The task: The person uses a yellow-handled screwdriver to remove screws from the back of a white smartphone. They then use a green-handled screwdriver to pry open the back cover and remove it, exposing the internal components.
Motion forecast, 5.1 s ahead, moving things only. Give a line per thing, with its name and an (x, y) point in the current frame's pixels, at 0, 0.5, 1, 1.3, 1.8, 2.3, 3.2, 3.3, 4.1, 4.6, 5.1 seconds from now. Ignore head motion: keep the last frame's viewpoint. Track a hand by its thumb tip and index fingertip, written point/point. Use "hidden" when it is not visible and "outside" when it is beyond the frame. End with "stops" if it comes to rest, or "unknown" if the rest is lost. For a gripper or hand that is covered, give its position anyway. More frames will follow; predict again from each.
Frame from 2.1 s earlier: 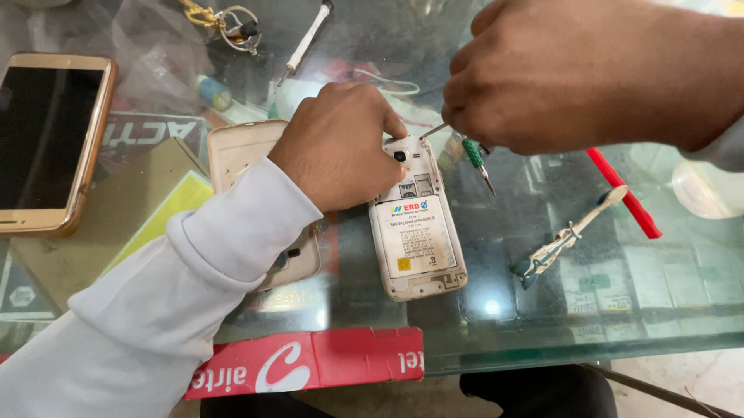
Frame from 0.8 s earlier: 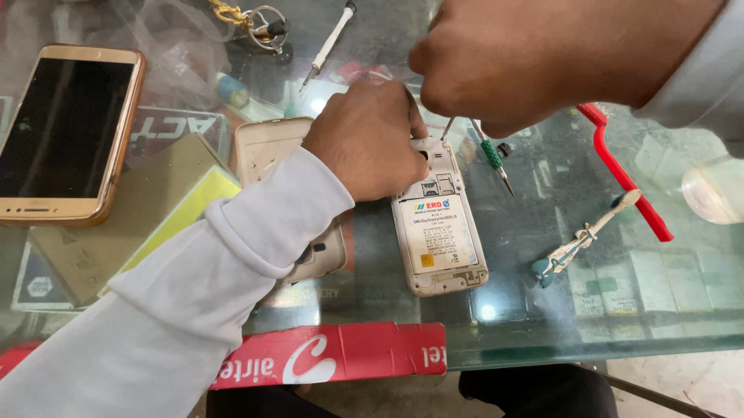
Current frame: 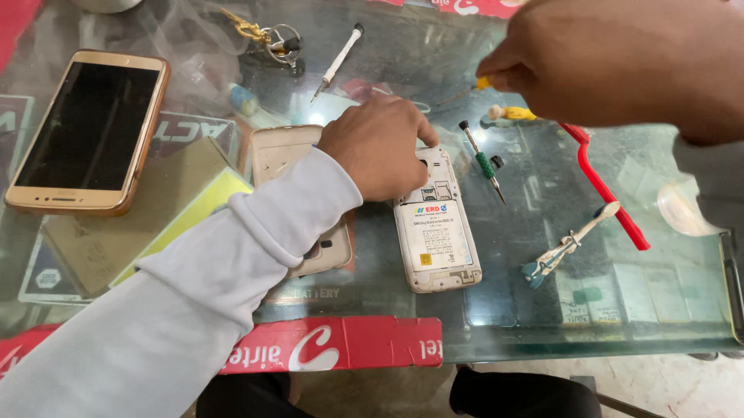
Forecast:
yellow-handled screwdriver: (498, 80) (552, 112) (539, 122) (532, 142) (526, 151) (517, 156) (517, 155) (516, 156) (541, 130) (515, 68) (491, 79)
left hand: (416, 175)/(428, 147) (424, 169)/(445, 145) (431, 174)/(450, 147) (436, 176)/(439, 139) (437, 178)/(435, 144) (438, 180)/(435, 146) (434, 177)/(432, 142) (433, 176)/(431, 143) (437, 179)/(435, 146) (435, 180)/(434, 147) (431, 175)/(430, 145)
right hand: (516, 85)/(510, 75) (534, 116)/(544, 95) (524, 130)/(533, 108) (520, 145)/(526, 128) (516, 153)/(509, 133) (512, 158)/(494, 143) (514, 162)/(499, 145) (514, 163)/(498, 147) (533, 137)/(536, 112) (518, 68)/(549, 39) (494, 88)/(525, 52)

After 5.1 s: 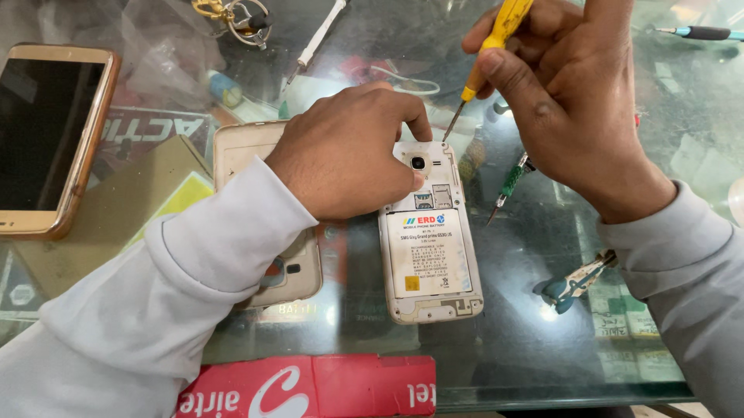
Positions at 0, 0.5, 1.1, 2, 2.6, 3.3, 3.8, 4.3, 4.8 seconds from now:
yellow-handled screwdriver: (493, 46) (498, 50) (482, 41) (462, 57) (495, 48) (499, 53) (496, 56) (495, 62) (533, 49)
right hand: (499, 59)/(543, 1) (502, 60)/(531, 26) (462, 89)/(513, 14) (431, 109)/outside (486, 85)/outside (456, 105)/outside (459, 121)/outside (462, 111)/outside (474, 81)/(527, 40)

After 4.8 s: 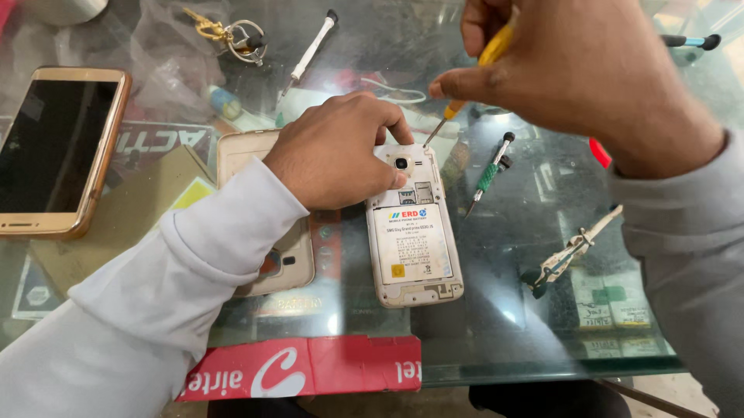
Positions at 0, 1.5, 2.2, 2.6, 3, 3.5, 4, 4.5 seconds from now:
yellow-handled screwdriver: (488, 58) (437, 102) (439, 111) (519, 45) (515, 77) (515, 87) (517, 79) (519, 78)
left hand: (401, 185)/(399, 147) (392, 187)/(393, 149) (394, 188)/(393, 147) (392, 185)/(405, 141) (401, 169)/(418, 148) (431, 155)/(428, 146) (423, 150)/(431, 140) (433, 135)/(427, 126)
right hand: (442, 86)/(483, 50) (441, 116)/(433, 88) (451, 116)/(450, 88) (481, 54)/(493, 40) (486, 81)/(505, 80) (487, 93)/(510, 83) (490, 85)/(513, 75) (492, 81)/(509, 74)

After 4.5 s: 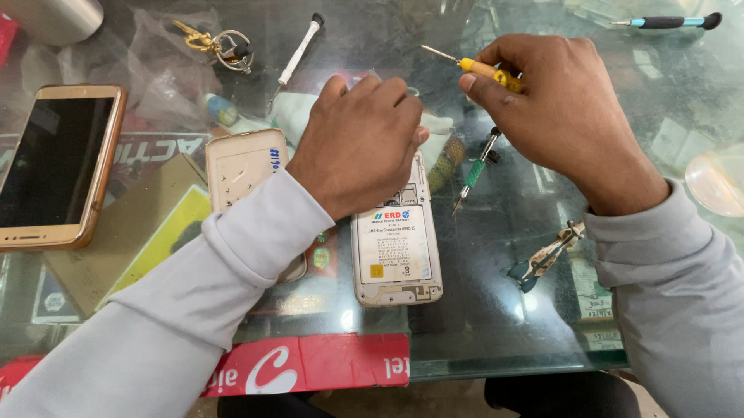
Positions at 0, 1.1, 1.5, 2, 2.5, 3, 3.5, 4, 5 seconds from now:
yellow-handled screwdriver: (493, 74) (471, 93) (435, 126) stops
left hand: (411, 136)/(405, 127) (346, 131)/(343, 126) (340, 142)/(338, 142) (336, 140)/(338, 143) (344, 145)/(343, 136) stops
right hand: (466, 79)/(485, 70) (439, 111)/(459, 94) (403, 170)/(438, 141) stops

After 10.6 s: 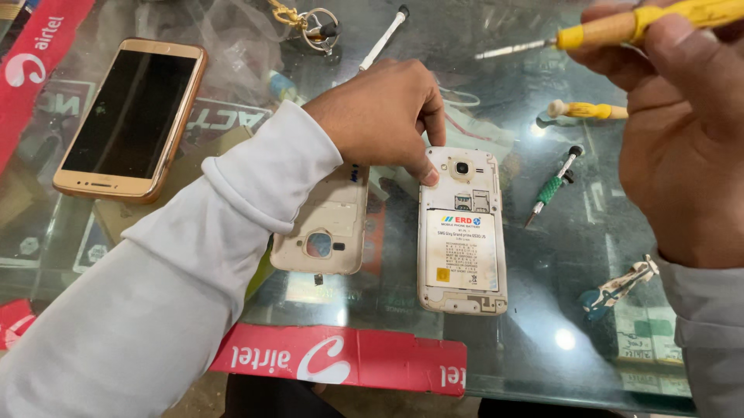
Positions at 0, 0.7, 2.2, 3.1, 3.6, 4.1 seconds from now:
yellow-handled screwdriver: (634, 26) (489, 67) (477, 92) (475, 94) (479, 91) (492, 86)
right hand: (646, 42)/(633, 20) (498, 80)/(544, 28) (456, 134)/(527, 20) (454, 139)/(518, 31) (467, 127)/(534, 28) (456, 130)/(542, 17)

